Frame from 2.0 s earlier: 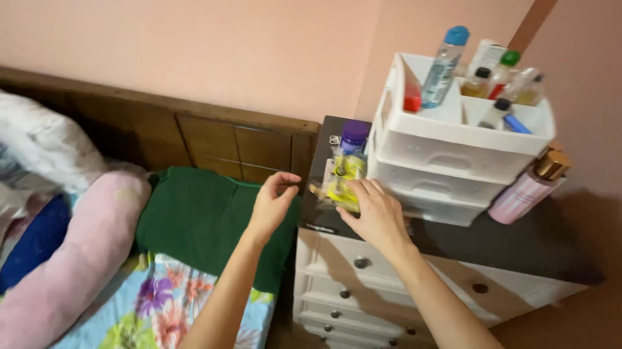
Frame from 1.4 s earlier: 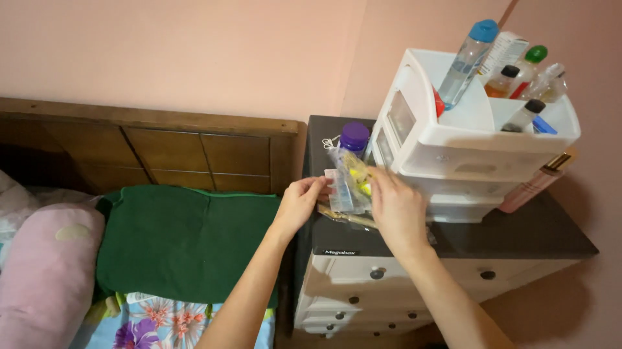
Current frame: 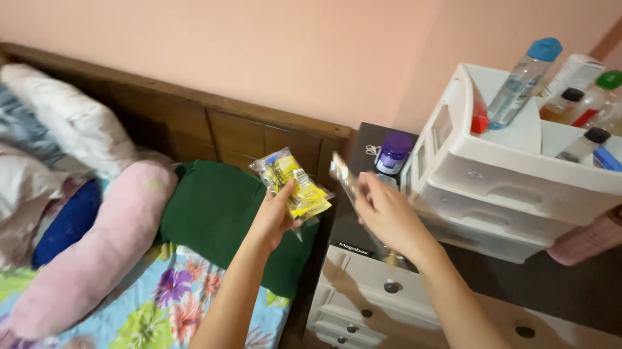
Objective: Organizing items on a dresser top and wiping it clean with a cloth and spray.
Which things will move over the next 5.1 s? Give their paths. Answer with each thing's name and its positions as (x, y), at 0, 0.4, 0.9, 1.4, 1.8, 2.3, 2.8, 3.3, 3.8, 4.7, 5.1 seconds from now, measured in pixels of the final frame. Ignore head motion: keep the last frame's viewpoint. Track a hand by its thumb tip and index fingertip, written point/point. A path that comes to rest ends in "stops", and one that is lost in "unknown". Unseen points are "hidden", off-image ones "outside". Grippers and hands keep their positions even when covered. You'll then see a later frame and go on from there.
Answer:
yellow plastic packet: (292, 184) (230, 248) outside outside outside outside (255, 283) (265, 279) stops
long thin clear-wrapped packet: (364, 206) (258, 237) outside outside outside outside (224, 307) (243, 307) stops
grey cloth: hidden outside outside outside outside outside outside outside outside (314, 272) (530, 296)
small spray bottle with black nozzle: hidden hidden hidden hidden outside outside outside outside outside (271, 277) (479, 265)
left hand: (292, 183)/(295, 181) (246, 253)/(228, 233) outside outside outside outside (232, 302)/(229, 302) (169, 339)/(154, 337) outside (276, 288)/(266, 269) (500, 270)/(486, 236)
right hand: (354, 197)/(360, 187) (255, 222)/(249, 217) outside/(110, 342) outside outside outside (249, 280)/(249, 275) (237, 295)/(237, 288) outside (318, 284)/(324, 275) (550, 296)/(559, 282)

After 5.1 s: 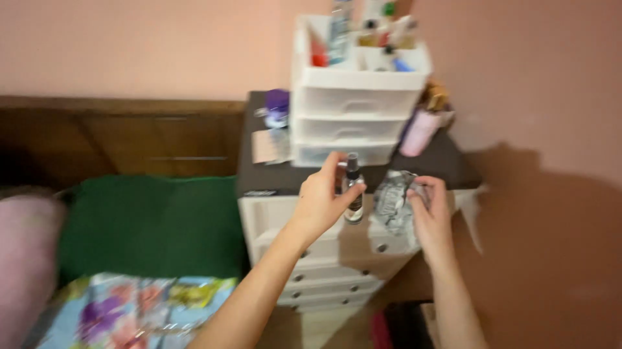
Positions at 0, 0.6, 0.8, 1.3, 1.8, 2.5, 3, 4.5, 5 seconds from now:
grey cloth: (397, 201) (495, 156) (497, 154) (462, 137) (273, 155) (257, 152) (259, 147) (230, 136) (230, 136)
small spray bottle with black nozzle: (354, 190) (452, 129) (451, 128) (452, 140) stops
large pill blister packs: (269, 146) (269, 146) (269, 146) (269, 146) (269, 146) (282, 136) (253, 115) (227, 128) (224, 132)
left hand: (363, 186)/(346, 160) (465, 132)/(462, 113) (469, 136)/(461, 108) (416, 152)/(413, 145) (245, 148)/(240, 140) (285, 148)/(275, 133) (260, 129)/(260, 117) (234, 133)/(243, 128) (238, 142)/(245, 132)
right hand: (415, 196)/(417, 182) (487, 156)/(506, 137) (485, 158)/(502, 140) (453, 152)/(473, 124) (287, 184)/(278, 168) (276, 177)/(275, 166) (282, 176)/(273, 165) (278, 153)/(280, 147) (278, 164)/(285, 134)

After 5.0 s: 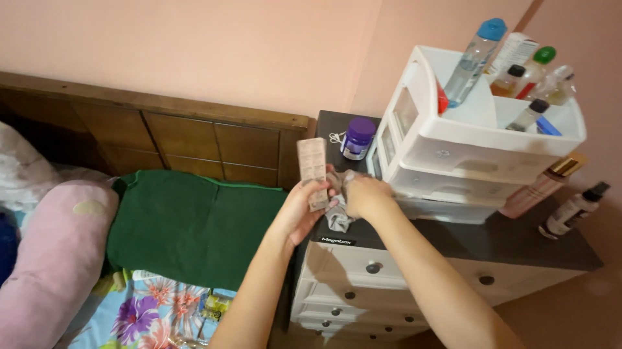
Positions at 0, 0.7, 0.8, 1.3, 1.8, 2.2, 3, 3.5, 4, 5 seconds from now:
large pill blister packs: (313, 173) (322, 177) (324, 178) (327, 172) (327, 184) (316, 178) (192, 260) outside outside outside
small pill blister strip: hidden hidden hidden (362, 153) (334, 192) (322, 189) (197, 255) outside outside hidden
purple jar: (358, 138) (358, 138) (358, 138) (358, 138) (358, 138) (318, 159) (222, 211) (201, 321) outside (183, 335)
left hand: (324, 183)/(331, 171) (329, 166)/(333, 172) (330, 168)/(335, 175) (338, 166)/(339, 175) (328, 165)/(348, 177) (325, 166)/(330, 167) (204, 250)/(199, 240) outside outside outside
right hand: (355, 206)/(365, 171) (365, 206)/(363, 178) (367, 203)/(363, 186) (364, 159)/(363, 141) (328, 179)/(329, 161) (339, 136)/(344, 124) (227, 225)/(218, 196) (203, 333)/(192, 314) outside (201, 339)/(189, 311)

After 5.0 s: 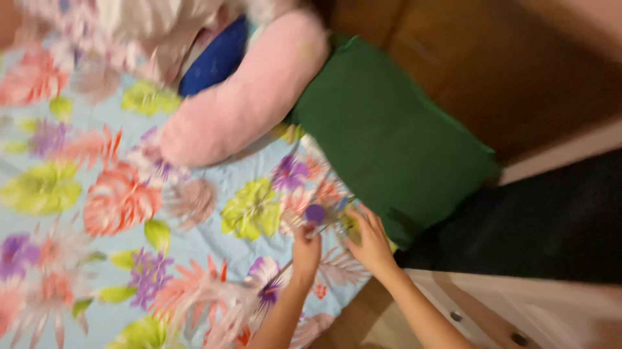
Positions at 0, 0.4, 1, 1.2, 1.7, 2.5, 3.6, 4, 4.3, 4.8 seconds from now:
left hand: (316, 236)/(313, 226) outside outside outside outside outside outside outside outside outside
right hand: (346, 240)/(352, 209) outside unknown

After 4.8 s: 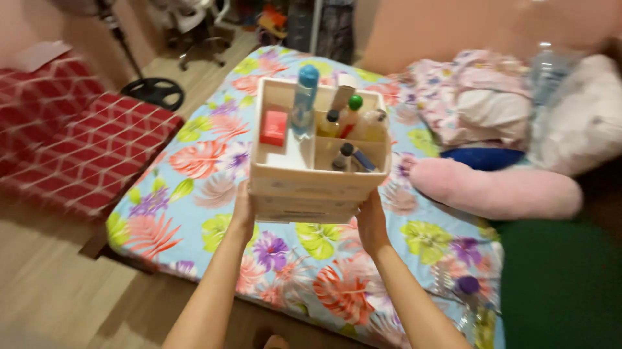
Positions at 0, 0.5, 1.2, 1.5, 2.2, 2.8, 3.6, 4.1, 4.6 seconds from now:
white drawer organizer with toiletries: (318, 155) (258, 158) (258, 204) (259, 202) (253, 183) (253, 183) hidden hidden hidden
left hand: (250, 180)/(265, 177) (210, 192)/(221, 187) (231, 224)/(230, 221) (228, 219)/(228, 218) (219, 196)/(219, 189) (401, 212)/(408, 208) outside outside outside
right hand: (367, 194)/(365, 178) (309, 167)/(300, 164) (289, 191)/(286, 191) (292, 192)/(289, 192) (301, 167)/(294, 168) (464, 282)/(463, 276) outside outside outside

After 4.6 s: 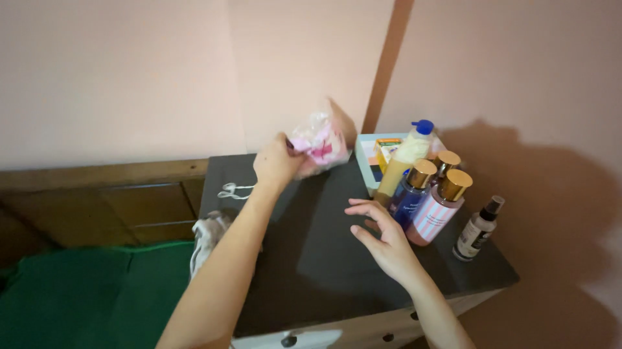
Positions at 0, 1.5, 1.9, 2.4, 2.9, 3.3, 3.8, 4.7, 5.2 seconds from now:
pink drawstring pouch: (319, 145) outside outside hidden hidden hidden hidden hidden hidden
pink striped bottle with gold cap: (437, 208) (437, 208) (437, 208) (437, 208) (426, 206) (415, 216) (353, 245) (371, 260) (347, 260)
blue bottle with gold cap: (410, 196) (410, 196) (410, 196) (410, 196) (410, 196) (410, 196) (411, 210) (418, 241) (389, 243)
magenta bottle with gold cap: (442, 169) (442, 169) (442, 169) (442, 169) (442, 169) (442, 169) (442, 169) (442, 169) (442, 197)
left hand: (303, 152)/(289, 147) outside outside (374, 340)/(372, 315) (454, 266)/(443, 236) (478, 260)/(444, 229) (410, 259)/(381, 242) (420, 285)/(429, 266) (387, 278)/(397, 263)
right hand: (354, 230)/(350, 212) outside outside (432, 326)/(425, 306) (456, 200)/(486, 184) (445, 230)/(470, 210) (415, 188)/(442, 165) (426, 195)/(430, 190) (436, 174)/(449, 151)

